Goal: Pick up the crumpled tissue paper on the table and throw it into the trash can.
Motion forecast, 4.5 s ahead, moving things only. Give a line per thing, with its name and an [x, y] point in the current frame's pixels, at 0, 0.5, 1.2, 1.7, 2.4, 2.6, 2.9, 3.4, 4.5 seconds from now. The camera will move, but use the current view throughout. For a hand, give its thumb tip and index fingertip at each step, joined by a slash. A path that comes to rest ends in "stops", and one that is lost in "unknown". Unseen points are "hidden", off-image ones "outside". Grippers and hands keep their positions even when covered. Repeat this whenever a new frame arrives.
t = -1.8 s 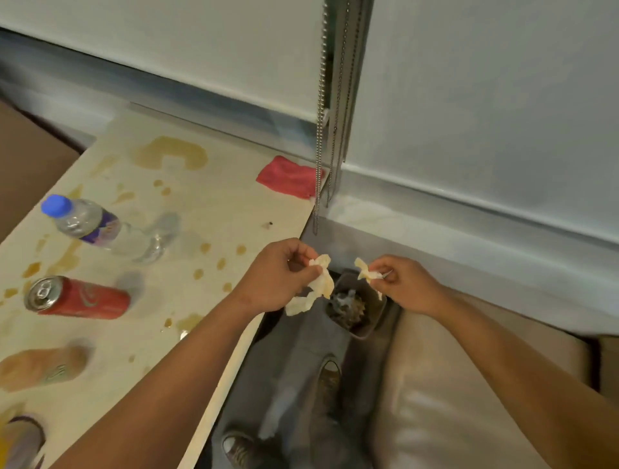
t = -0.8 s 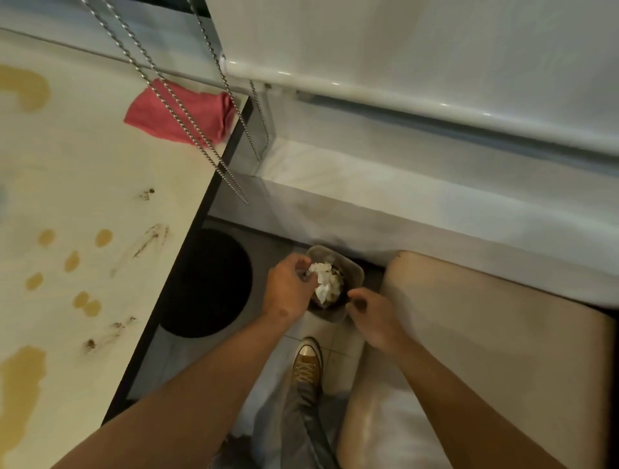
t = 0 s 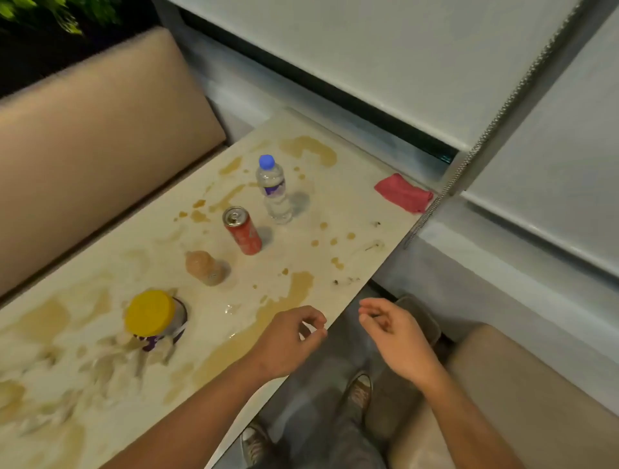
crumpled white tissue wad: hidden [165, 420] [165, 420] outside [162, 416] [182, 416] [234, 389] [375, 331] hidden
small stained crumpled tissue: hidden [157, 357] [157, 357] [157, 357] [168, 357] [176, 364] [204, 371] [330, 335] [416, 314]
left hand: [324, 331]/[325, 330] [148, 404]/[149, 394] outside/[140, 450] [124, 467]/[127, 458] [157, 366]/[165, 365] [170, 371]/[169, 364] [205, 377]/[203, 368] [329, 343]/[328, 336] [420, 321]/[415, 313]
right hand: [361, 315]/[359, 303] [200, 370]/[198, 355] outside/[174, 427] [177, 458]/[167, 453] [184, 401]/[176, 396] [202, 400]/[192, 396] [247, 380]/[239, 366] [381, 334]/[378, 323] [433, 345]/[433, 335]

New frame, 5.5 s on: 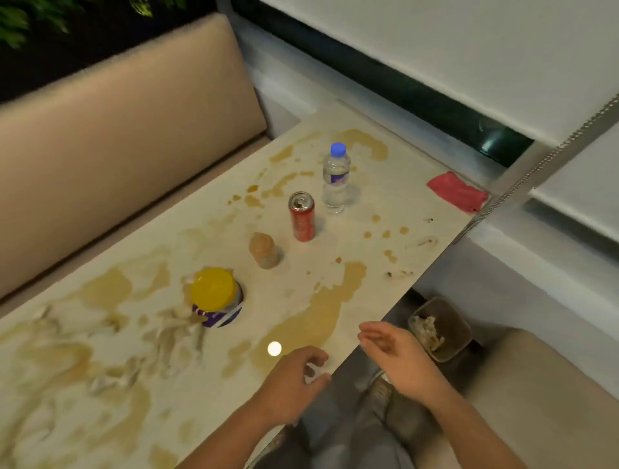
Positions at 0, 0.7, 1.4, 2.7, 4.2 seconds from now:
wide crumpled white tissue: [180, 348] [180, 348] [198, 381] hidden [191, 381]
thin twisted tissue: [160, 341] [160, 341] [160, 341] [160, 341] [231, 363]
left hand: [329, 375]/[328, 362] [155, 396]/[151, 387] [185, 411]/[183, 373] [93, 399]/[127, 408] [176, 386]/[181, 381]
right hand: [361, 343]/[357, 329] [177, 374]/[182, 344] [189, 391]/[187, 375] [110, 430]/[101, 427] [238, 364]/[231, 361]

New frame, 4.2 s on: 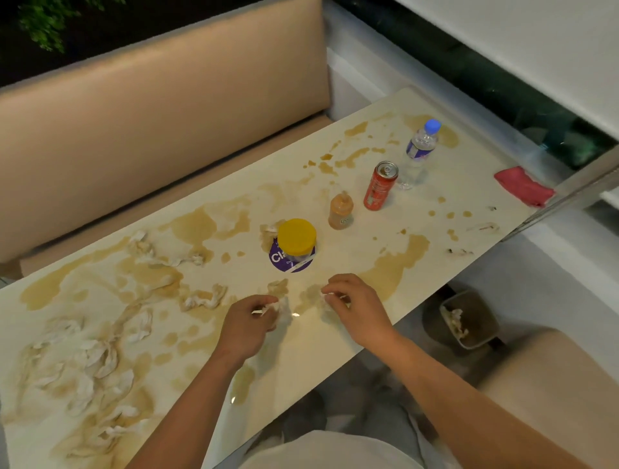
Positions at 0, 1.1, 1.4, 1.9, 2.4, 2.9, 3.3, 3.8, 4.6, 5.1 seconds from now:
wide crumpled white tissue: [275, 309] [520, 300] [512, 306] [516, 305] hidden hidden hidden hidden hidden hidden
thin twisted tissue: [317, 297] [536, 309] [520, 315] hidden hidden hidden hidden hidden hidden hidden
soaked yellowish tissue scrap: [279, 287] [279, 287] [279, 287] [279, 287] [279, 287] [279, 287] [279, 287] [270, 281] [259, 261] [327, 238]
stained crumpled tissue: [269, 234] [269, 234] [269, 234] [269, 234] [269, 234] [269, 234] [269, 234] [268, 233] [270, 204] [361, 229]
left hand: [274, 306]/[277, 303] [519, 301]/[522, 299] [508, 310]/[517, 306] [520, 310]/[516, 303] [507, 311]/[498, 302] [373, 300]/[370, 290] [273, 301]/[271, 285] [257, 285]/[261, 285] [254, 269]/[253, 268] [319, 249]/[320, 247]
right hand: [328, 297]/[321, 293] [531, 316]/[528, 314] [517, 321]/[512, 320] [520, 345]/[519, 339] [534, 324]/[531, 316] [428, 291]/[421, 284] [328, 250]/[320, 246] [262, 224]/[276, 223] [274, 198]/[273, 194] [365, 225]/[363, 218]

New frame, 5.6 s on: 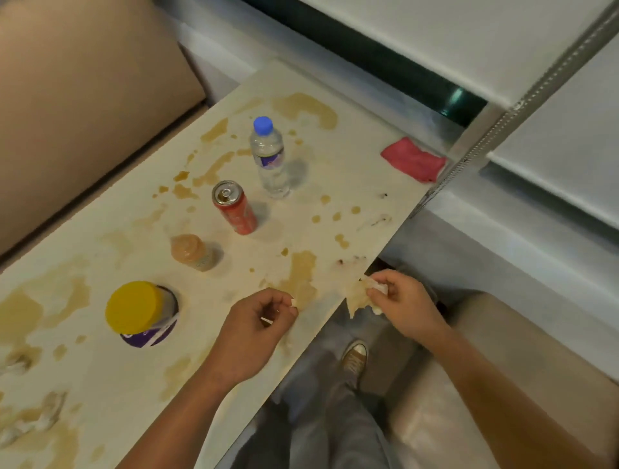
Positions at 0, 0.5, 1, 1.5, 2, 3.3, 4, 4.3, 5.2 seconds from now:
soaked yellowish tissue scrap: [294, 303] [422, 289] [426, 287] hidden hidden hidden hidden hidden hidden
stained crumpled tissue: [363, 294] [431, 302] hidden hidden hidden hidden hidden hidden hidden
twisted stained tissue: [34, 420] [34, 420] [34, 420] [34, 420] [34, 420] [34, 420] [34, 420] [26, 426] [33, 450]
left hand: [293, 309]/[293, 313] [416, 298]/[420, 298] [419, 291]/[422, 292] [433, 292]/[429, 285] [382, 327]/[379, 315] outside outside outside outside
right hand: [369, 291]/[366, 283] [442, 305]/[440, 307] [448, 296]/[446, 299] [465, 326]/[462, 320] [420, 328]/[417, 316] [180, 467]/[169, 459] [13, 468]/[14, 441] [19, 448]/[27, 423] outside

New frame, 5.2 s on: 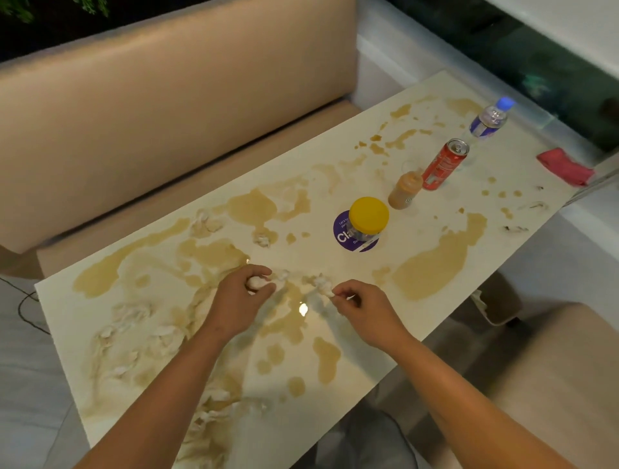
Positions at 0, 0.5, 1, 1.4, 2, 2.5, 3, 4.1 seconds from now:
long crumpled white tissue: [268, 280] [348, 277] [492, 276] [554, 285] [532, 284] hidden hidden hidden
twisted stained tissue: [320, 285] [402, 280] [510, 300] [522, 303] hidden hidden hidden hidden
left hand: [273, 285]/[270, 276] [353, 280]/[352, 277] [492, 279]/[499, 275] [556, 289]/[562, 282] [532, 286]/[536, 281] [537, 285]/[532, 275] [517, 279]/[524, 275] [226, 242]/[204, 224]
right hand: [335, 296]/[332, 295] [418, 294]/[417, 292] [526, 311]/[524, 309] [529, 311]/[526, 309] [536, 312]/[534, 308] [561, 316]/[564, 308] [577, 287]/[577, 277] [280, 257]/[271, 245]

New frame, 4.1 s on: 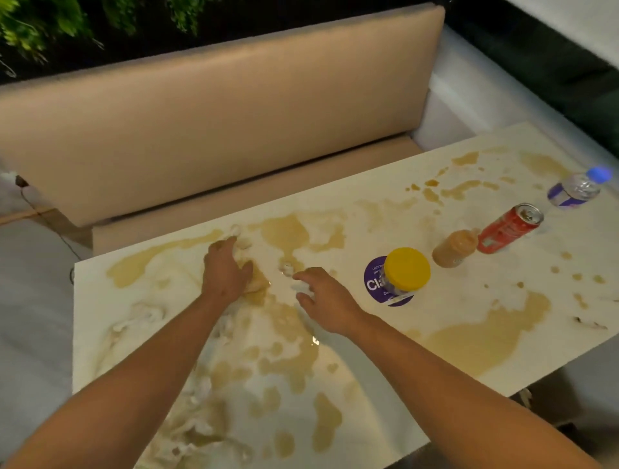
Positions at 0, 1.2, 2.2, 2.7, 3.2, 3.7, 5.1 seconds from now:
curled crumpled tissue: [237, 238] [351, 303] outside outside hidden hidden hidden
tiny crumpled tissue wad: [288, 268] [406, 344] outside hidden hidden hidden hidden
left hand: [251, 263]/[234, 240] [355, 308]/[356, 306] outside [614, 404]/[616, 403] [605, 406]/[602, 396] [591, 428]/[584, 407] [227, 443]/[229, 428]
right hand: [300, 294]/[294, 278] [409, 352]/[404, 332] outside [609, 439]/[609, 430] outside [616, 449]/outside [336, 468]/[330, 447]

